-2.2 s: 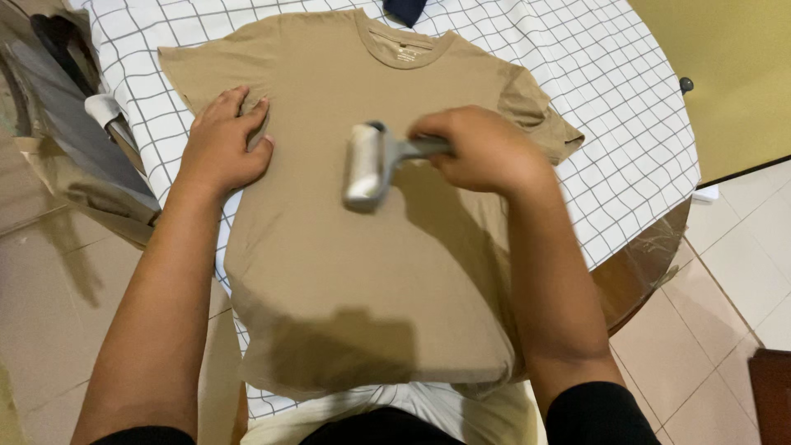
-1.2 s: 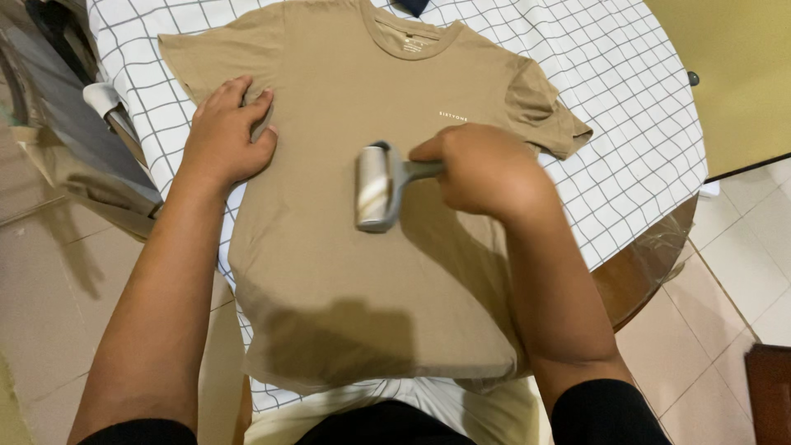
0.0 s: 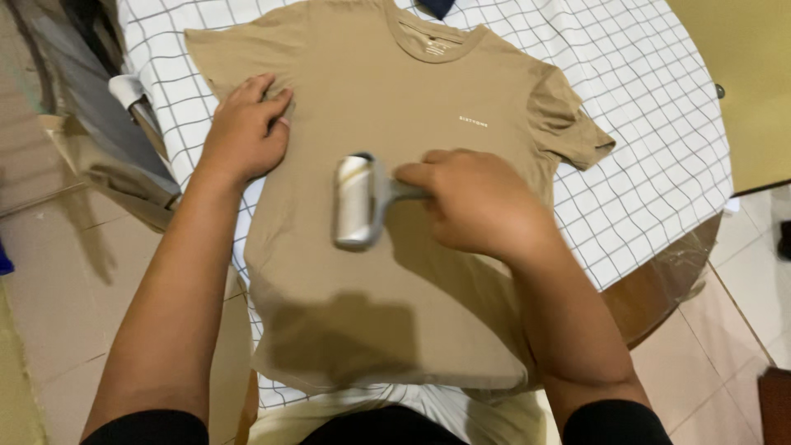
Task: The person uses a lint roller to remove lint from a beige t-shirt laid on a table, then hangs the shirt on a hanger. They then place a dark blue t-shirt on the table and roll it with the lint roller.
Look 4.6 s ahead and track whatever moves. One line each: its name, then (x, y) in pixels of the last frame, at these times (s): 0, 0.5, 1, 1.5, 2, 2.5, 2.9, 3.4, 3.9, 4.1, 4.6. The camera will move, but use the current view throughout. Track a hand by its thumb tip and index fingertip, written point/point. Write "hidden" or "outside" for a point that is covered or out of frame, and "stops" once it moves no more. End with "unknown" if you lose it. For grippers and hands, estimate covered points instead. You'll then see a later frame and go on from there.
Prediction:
grey-handled lint roller: (370, 198) (360, 224) (341, 210) (390, 221) (359, 221) (358, 220) (438, 223) (416, 201) (434, 189) (430, 187) (530, 195)
left hand: (282, 124)/(290, 93) (280, 124)/(290, 93) (280, 124)/(289, 94) (278, 125)/(288, 93) (273, 124)/(283, 96) (287, 123)/(291, 85) (366, 99)/(365, 69) (380, 98)/(373, 61) stops
right hand: (437, 209)/(400, 179) (426, 232)/(386, 204) (413, 239)/(373, 197) (448, 235)/(421, 206) (417, 233)/(398, 212) (420, 249)/(397, 211) (502, 234)/(472, 208) (472, 216)/(448, 190) (486, 205)/(465, 179) (484, 200)/(463, 176) (592, 200)/(566, 188)

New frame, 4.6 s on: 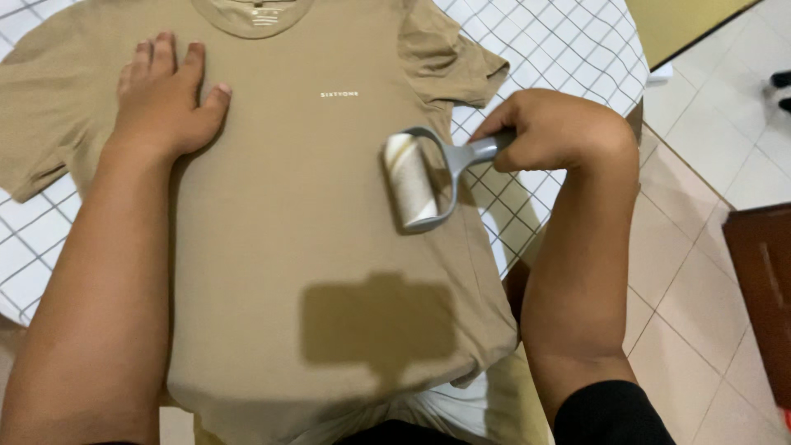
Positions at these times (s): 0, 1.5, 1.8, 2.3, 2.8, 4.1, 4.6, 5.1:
grey-handled lint roller: (435, 173) (440, 151) (433, 161) (428, 150) (440, 174) (346, 196) (437, 184) (343, 196)
right hand: (505, 164)/(476, 153) (478, 140)/(490, 145) (464, 145)/(485, 145) (465, 143)/(481, 136) (475, 157)/(488, 151) (378, 181)/(403, 181) (464, 169)/(494, 179) (378, 186)/(396, 187)

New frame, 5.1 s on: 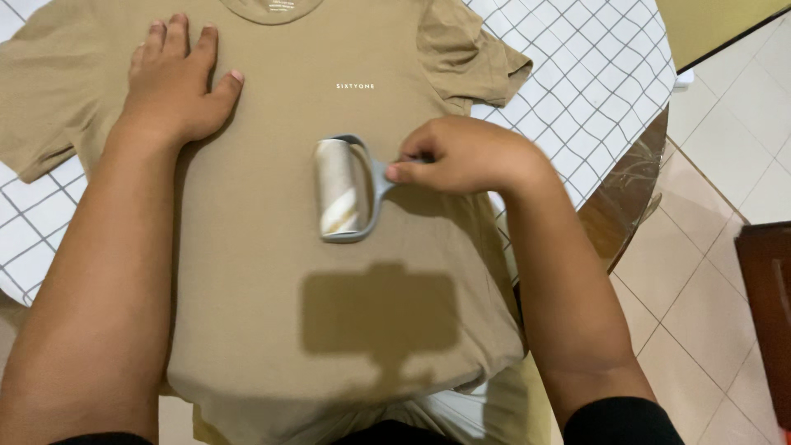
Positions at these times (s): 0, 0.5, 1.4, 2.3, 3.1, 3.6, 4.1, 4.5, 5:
grey-handled lint roller: (355, 184) (410, 162) (387, 203) (438, 169) (435, 186) (459, 299) (434, 206) (458, 316) (431, 186)
left hand: (235, 77)/(208, 25) (246, 79)/(228, 25) (286, 93)/(289, 64) (380, 119)/(389, 82) (376, 124)/(384, 83) (380, 120)/(387, 78) (378, 119)/(385, 78) stops
right hand: (391, 176)/(408, 179) (452, 150)/(476, 170) (407, 252)/(411, 214) (446, 241)/(456, 188) (443, 263)/(454, 207) (471, 403)/(481, 342) (443, 284)/(452, 225) (472, 422)/(481, 358) (443, 260)/(450, 202)

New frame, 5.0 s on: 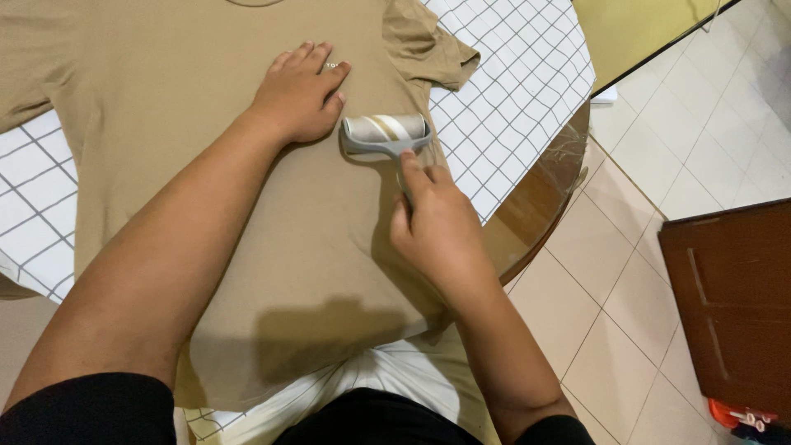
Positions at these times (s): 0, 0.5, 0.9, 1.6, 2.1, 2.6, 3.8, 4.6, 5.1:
grey-handled lint roller: (391, 138) (408, 217) (405, 205) (413, 263) (391, 188) (402, 223) (400, 202) (399, 241) (390, 194)
left hand: (338, 98)/(345, 63) (340, 99)/(345, 65) (339, 101)/(344, 67) (338, 103)/(344, 68) (338, 104)/(344, 69) (339, 104)/(345, 69) (355, 124)/(346, 69) stops
right hand: (402, 203)/(407, 154) (423, 306)/(427, 243) (426, 278)/(428, 218) (440, 352)/(436, 289) (402, 265)/(408, 209) (424, 306)/(427, 246) (406, 281)/(415, 228) (417, 326)/(420, 264) (399, 269)/(407, 215)

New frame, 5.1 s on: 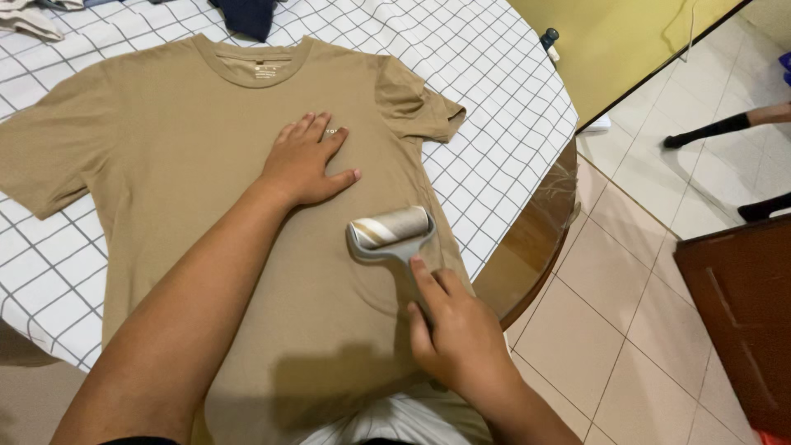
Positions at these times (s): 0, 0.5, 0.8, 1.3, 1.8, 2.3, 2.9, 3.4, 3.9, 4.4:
grey-handled lint roller: (397, 240) (418, 280) (405, 239) (408, 234) (450, 296) (371, 286) (416, 311) (421, 322) (380, 317) (396, 316)
left hand: (355, 176)/(343, 128) (354, 176)/(343, 130) (334, 194)/(316, 167) (354, 358)/(317, 268) (354, 377)/(314, 264) (355, 387)/(276, 272) stops
right hand: (414, 309)/(415, 257) (454, 358)/(446, 298) (429, 299)/(426, 250) (432, 302)/(429, 247) (492, 364)/(474, 307) (440, 342)/(409, 301) (486, 365)/(459, 322) (493, 377)/(459, 338) (453, 351)/(435, 317) (469, 353)/(448, 324)

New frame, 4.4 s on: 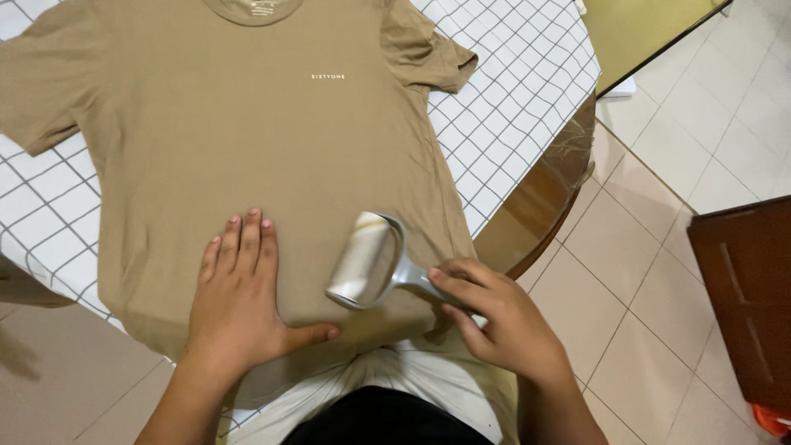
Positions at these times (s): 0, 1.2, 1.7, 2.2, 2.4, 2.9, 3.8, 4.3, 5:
grey-handled lint roller: (381, 265) (434, 264) (378, 247) (429, 243) (372, 222) (395, 236) (411, 219) (413, 235) (423, 269)
left hand: (336, 333)/(261, 215) (335, 336)/(265, 218) (337, 339)/(263, 219) (293, 312)/(240, 212) (259, 293)/(195, 204) stops
right hand: (450, 307)/(431, 276) (508, 291)/(488, 270) (464, 263)/(432, 244) (505, 265)/(488, 241) (464, 248)/(434, 219) (467, 284)/(446, 254) (435, 288)/(438, 253) (444, 303)/(448, 266) (456, 343)/(456, 307)

